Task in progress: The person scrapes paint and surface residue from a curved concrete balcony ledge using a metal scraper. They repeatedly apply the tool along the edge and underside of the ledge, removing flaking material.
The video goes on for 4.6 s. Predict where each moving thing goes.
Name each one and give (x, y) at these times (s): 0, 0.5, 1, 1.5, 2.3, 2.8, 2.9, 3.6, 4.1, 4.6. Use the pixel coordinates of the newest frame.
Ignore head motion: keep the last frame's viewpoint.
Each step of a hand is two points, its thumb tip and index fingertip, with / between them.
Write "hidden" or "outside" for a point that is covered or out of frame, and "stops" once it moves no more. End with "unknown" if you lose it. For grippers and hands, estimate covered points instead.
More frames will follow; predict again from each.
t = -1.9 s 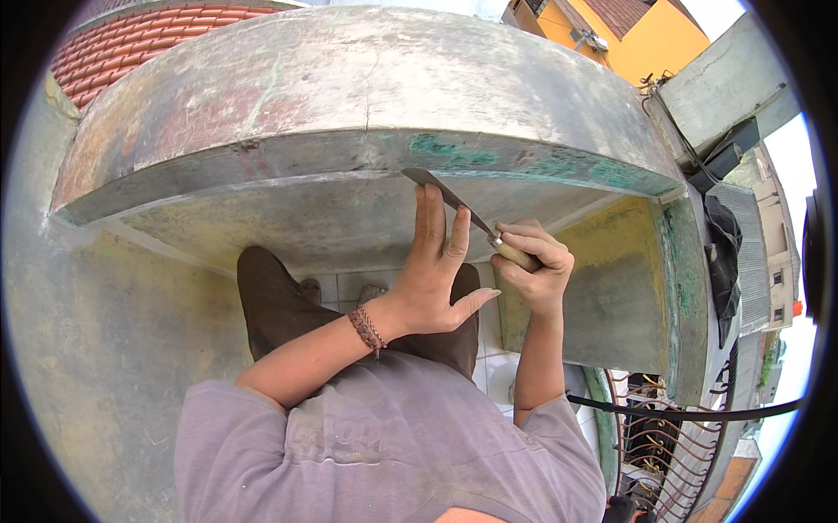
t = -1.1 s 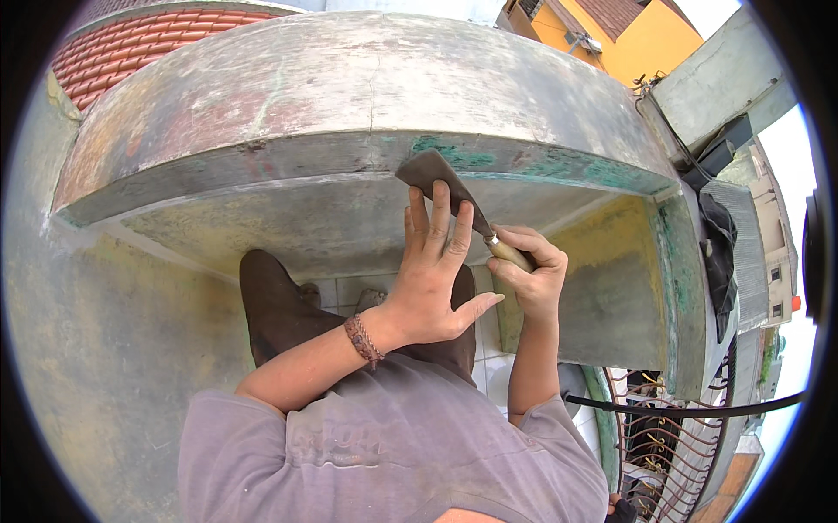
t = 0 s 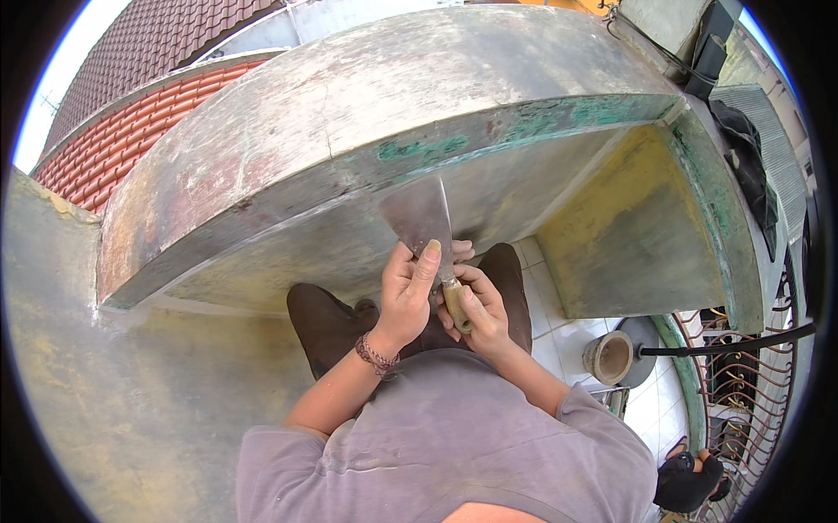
metal scraper with wooden handle: (435, 238) (433, 230) (432, 232) (419, 233) (409, 220) (452, 241) (436, 231) (418, 222) (419, 214) (417, 221)
left hand: (429, 249)/(438, 234) (428, 221)/(438, 223) (425, 221)/(438, 227) (413, 225)/(424, 231) (400, 213)/(417, 216) (402, 228)/(443, 221) (398, 233)/(439, 215) (401, 224)/(427, 228) stops
right hand: (467, 287)/(446, 270) (441, 278)/(428, 259) (434, 281)/(424, 261) (425, 286)/(415, 269) (417, 284)/(407, 261) (449, 292)/(429, 282) (436, 281)/(426, 264) (413, 278)/(406, 263) (415, 279)/(407, 272) (409, 278)/(404, 277)

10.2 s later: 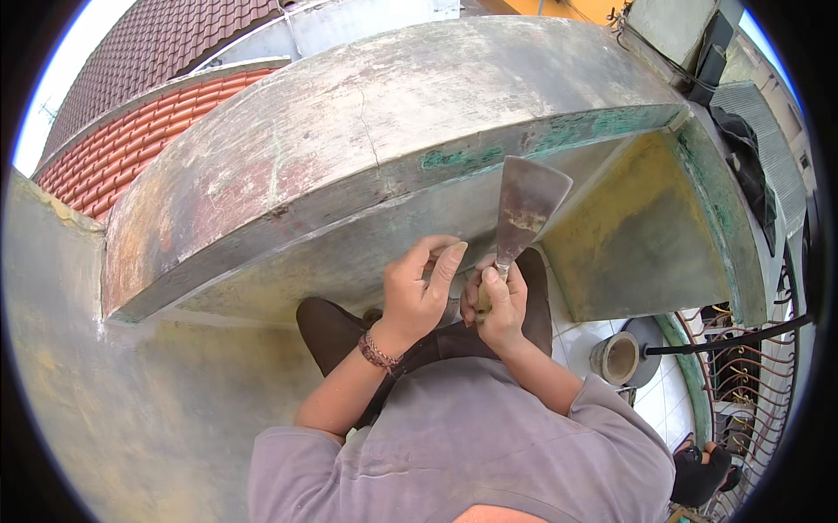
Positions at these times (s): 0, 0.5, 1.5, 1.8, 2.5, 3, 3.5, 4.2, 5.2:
metal scraper with wooden handle: (516, 229) (468, 294) (479, 297) (467, 259) (447, 225) (454, 233) (517, 211) (511, 198) (513, 201)
left hand: (461, 241)/(461, 240) (420, 184)/(357, 132) (406, 181)/(365, 132) (403, 180)/(365, 142) (446, 217)/(440, 208) (452, 222)/(447, 219) (497, 199)/(504, 198) (483, 194)/(492, 187) (486, 193)/(493, 191)
right hand: (491, 269)/(479, 268) (468, 321)/(475, 323) (473, 324)/(475, 329) (473, 292)/(452, 307) (448, 260)/(423, 281) (452, 267)/(425, 285) (531, 257)/(517, 242) (530, 245)/(529, 219) (525, 249)/(530, 221)

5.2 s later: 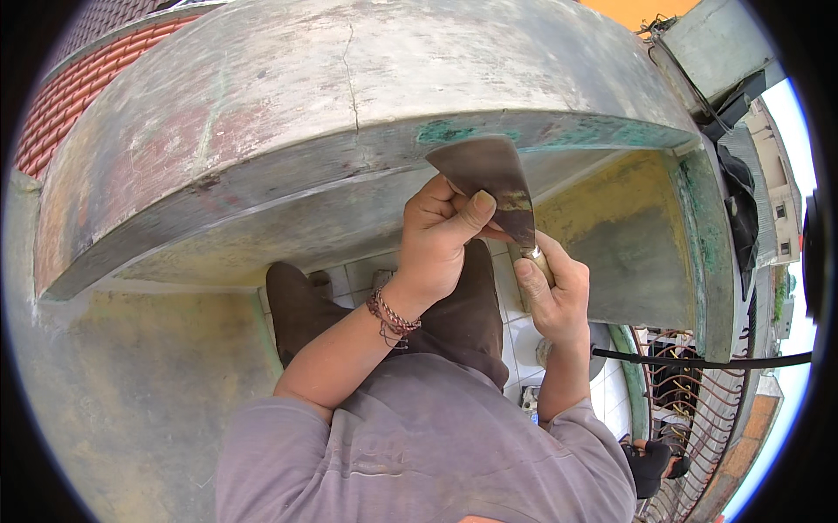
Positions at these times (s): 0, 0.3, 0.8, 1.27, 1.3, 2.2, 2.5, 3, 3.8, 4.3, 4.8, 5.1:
metal scraper with wooden handle: (511, 207) (511, 209) (496, 209) (446, 288) (443, 286) (443, 272) (451, 270) (436, 232) (434, 224) (437, 209) (434, 230) (431, 230)
left hand: (485, 194)/(491, 190) (487, 196)/(494, 191) (473, 195)/(479, 193) (414, 261)/(396, 267) (418, 262)/(400, 262) outside outside (436, 240)/(454, 237) (429, 233)/(449, 238) (431, 229)/(452, 235) (434, 234)/(451, 236) (433, 237)/(449, 243)
right hand: (513, 262)/(521, 230) (514, 264)/(523, 231) (502, 266)/(508, 235) (432, 319)/(437, 325) (431, 317)/(437, 324) (429, 300)/(434, 313) (441, 297)/(440, 311) (435, 280)/(400, 290) (434, 281)/(398, 263) (432, 278)/(403, 246) (433, 282)/(400, 259) (429, 284)/(400, 255)

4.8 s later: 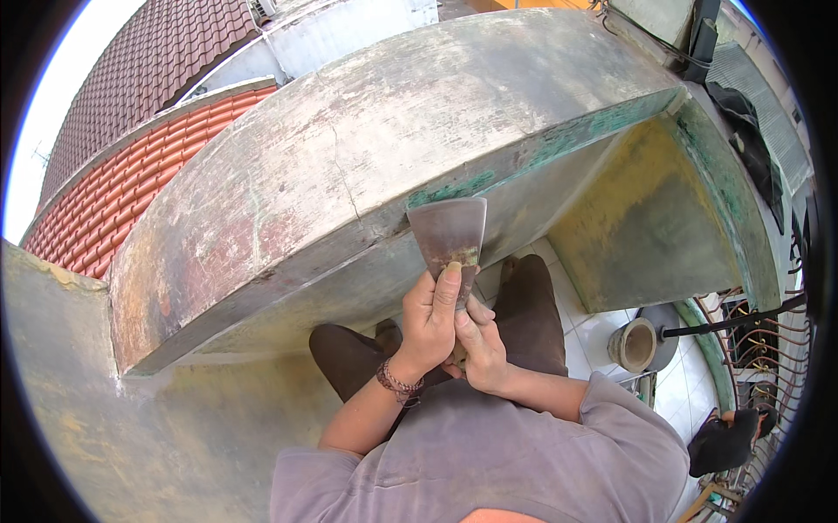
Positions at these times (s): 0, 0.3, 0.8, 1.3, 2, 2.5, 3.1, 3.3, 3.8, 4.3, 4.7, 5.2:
metal scraper with wooden handle: (454, 264) (453, 265) (456, 258) (446, 241) (455, 261) (452, 257) (453, 254) (450, 259) (448, 270) (449, 261) (449, 272) (457, 266)
right hand: (464, 307)/(435, 294) (461, 310)/(435, 291) (463, 307)/(437, 292) (459, 301)/(433, 292) (465, 307)/(439, 287) (467, 309)/(438, 292) (460, 309)/(436, 285) (459, 312)/(435, 288) (459, 311)/(434, 291) (460, 309)/(435, 291) (464, 318)/(438, 329) (474, 301)/(446, 330)

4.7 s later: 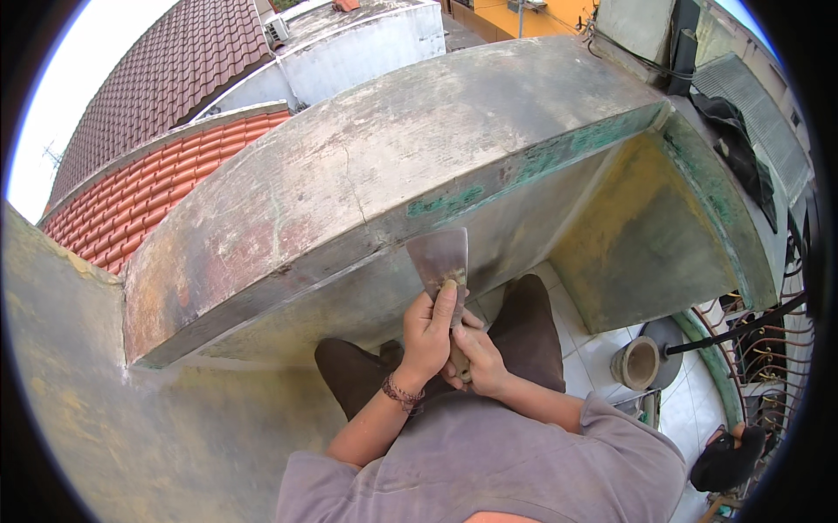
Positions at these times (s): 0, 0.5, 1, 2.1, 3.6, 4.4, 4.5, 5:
metal scraper with wooden handle: (446, 284) (453, 277) (447, 270) (449, 276) (446, 267) (446, 274) (447, 272) (449, 265)
left hand: (445, 288)/(462, 293) (448, 275)/(461, 281) (443, 273)/(458, 281) (442, 275)/(457, 284) (438, 263)/(458, 277) (441, 267)/(456, 279) (441, 267)/(455, 278) (443, 262)/(464, 274)
right hand: (460, 326)/(436, 337) (468, 309)/(442, 336) (460, 311)/(437, 333) (458, 315)/(435, 326) (460, 307)/(433, 340) stops

